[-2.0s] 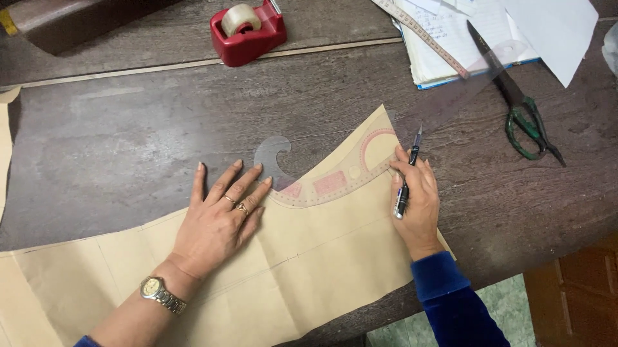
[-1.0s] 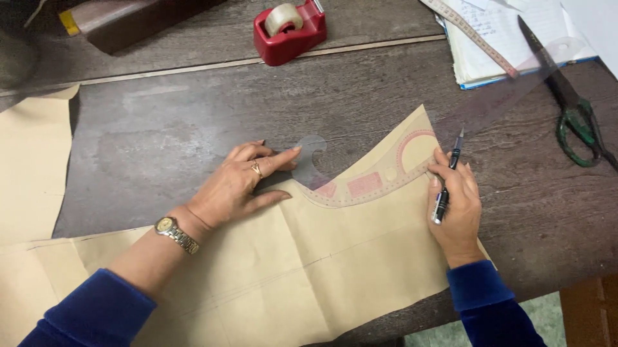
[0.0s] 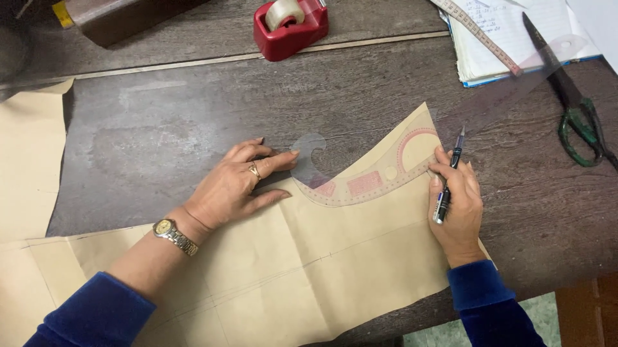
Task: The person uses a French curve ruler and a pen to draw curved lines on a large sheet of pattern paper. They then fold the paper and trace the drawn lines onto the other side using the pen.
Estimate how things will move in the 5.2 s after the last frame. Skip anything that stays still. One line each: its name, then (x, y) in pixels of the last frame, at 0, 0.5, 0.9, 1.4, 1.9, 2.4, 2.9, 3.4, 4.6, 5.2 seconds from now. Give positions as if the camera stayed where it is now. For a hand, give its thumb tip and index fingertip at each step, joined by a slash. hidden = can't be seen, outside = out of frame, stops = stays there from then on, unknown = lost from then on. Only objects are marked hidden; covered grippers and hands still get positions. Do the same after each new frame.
black pen: (451, 176) (451, 177) (452, 177) (452, 178) (452, 178) (451, 177) (452, 177) (452, 178) (454, 178) (472, 249)
left hand: (290, 195)/(296, 152) (289, 195)/(295, 155) (289, 195)/(295, 156) (290, 194)/(297, 158) (287, 193)/(296, 164) (288, 193)/(297, 166) (288, 193)/(297, 166) (294, 182)/(296, 177) (320, 179)/(357, 192) (345, 190)/(368, 193)
right hand: (435, 176)/(430, 169) (436, 177)/(431, 170) (436, 177)/(431, 170) (435, 177)/(431, 170) (436, 177)/(431, 170) (436, 178)/(430, 170) (436, 178)/(431, 170) (436, 178)/(431, 171) (442, 178)/(434, 170) (463, 236)/(434, 216)

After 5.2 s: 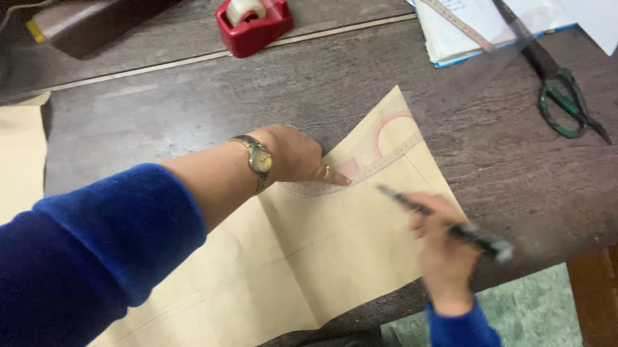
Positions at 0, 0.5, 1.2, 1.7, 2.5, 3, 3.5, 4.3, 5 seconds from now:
black pen: (446, 224) (309, 226) (316, 236) (358, 232) (444, 185) (465, 173) (388, 207) (242, 218) (468, 231)
left hand: (321, 177)/(346, 179) (316, 174)/(347, 180) (313, 174)/(346, 182) (311, 173)/(347, 183) (311, 172)/(352, 185) (309, 170)/(352, 184) (306, 170)/(351, 184) (301, 168)/(349, 184) (307, 185)/(332, 166)
right hand: (434, 211)/(410, 196) (296, 218)/(290, 202) (304, 225)/(299, 211) (340, 226)/(337, 209) (423, 183)/(414, 174) (447, 167)/(436, 161) (384, 200)/(377, 185) (255, 215)/(254, 217) (450, 220)/(442, 205)

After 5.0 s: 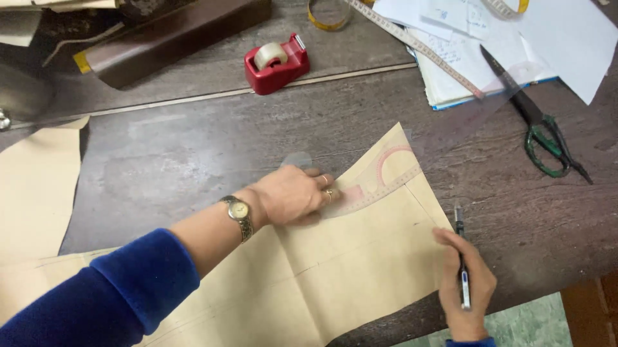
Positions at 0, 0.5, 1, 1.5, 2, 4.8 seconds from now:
clear French curve ruler: (403, 163) (396, 121) stops
black pen: (463, 258) (457, 241) (464, 246) (464, 250) (443, 250) hidden
brown pattern paper with pointed corner: (283, 277) (283, 299) (289, 299) (290, 292) (262, 281) (342, 118)
left hand: (316, 209)/(339, 192) (247, 224)/(267, 198) (292, 277)/(294, 239) (108, 279)/(81, 242) (28, 251)/(19, 237) (58, 102)/(15, 28)
right hand: (447, 247)/(439, 234) (441, 235)/(441, 220) (444, 238)/(449, 231) (451, 242)/(450, 236) (430, 241)/(427, 236) unknown

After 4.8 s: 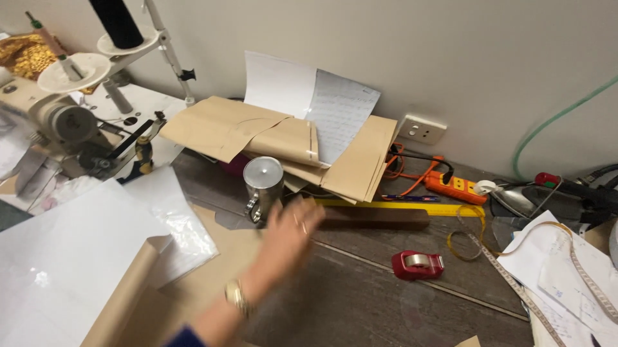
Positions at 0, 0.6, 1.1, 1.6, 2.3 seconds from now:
long folded brown pattern paper with blue markings: (237, 130) (237, 130) (229, 105) (284, 154) (307, 154)
white sheet with handwriting: (311, 104) (311, 104) (324, 102) (344, 126) (376, 168)
left hand: (306, 239)/(323, 209) (279, 148)/(288, 130) (274, 110)/(277, 101) (322, 208)/(330, 157) (289, 180)/(287, 184)

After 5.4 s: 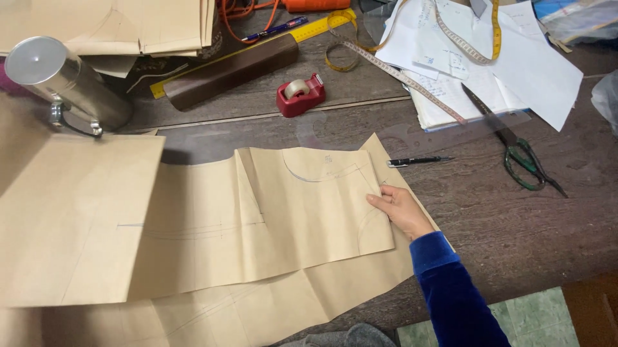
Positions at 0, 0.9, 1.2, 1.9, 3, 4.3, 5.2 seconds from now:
long folded brown pattern paper with blue markings: (237, 217) (257, 221) (242, 221) (243, 236) (241, 204) (222, 199) (167, 156)
left hand: (95, 219)/(82, 178) (273, 241)/(262, 202) (243, 190)/(234, 157) (211, 198)/(207, 188) (213, 238)/(226, 210) (174, 155)/(172, 123) outside/(1, 288)
right hand: (364, 198)/(363, 194) (363, 204)/(360, 197) (367, 209)/(366, 203) (363, 207)/(361, 203) (401, 144)/(392, 130) (400, 157)/(388, 149) (352, 115)/(356, 105)

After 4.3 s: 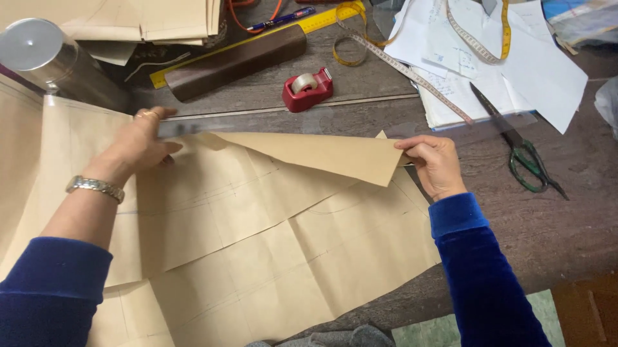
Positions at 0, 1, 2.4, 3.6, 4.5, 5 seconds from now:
black pen: (429, 160) (429, 160) (429, 160) (429, 160) (414, 159) (454, 75)
long folded brown pattern paper with blue markings: (227, 193) (176, 149) (243, 180) (148, 140) (182, 281) (149, 285)
left hand: (177, 147)/(174, 113) outside (283, 253)/(285, 220) outside (21, 338)/(2, 323) outside
right hand: (410, 154)/(399, 146) (367, 111)/(371, 100) (362, 111)/(355, 112) (300, 175)/(301, 166) (428, 172)/(418, 156) (425, 91)/(429, 112)

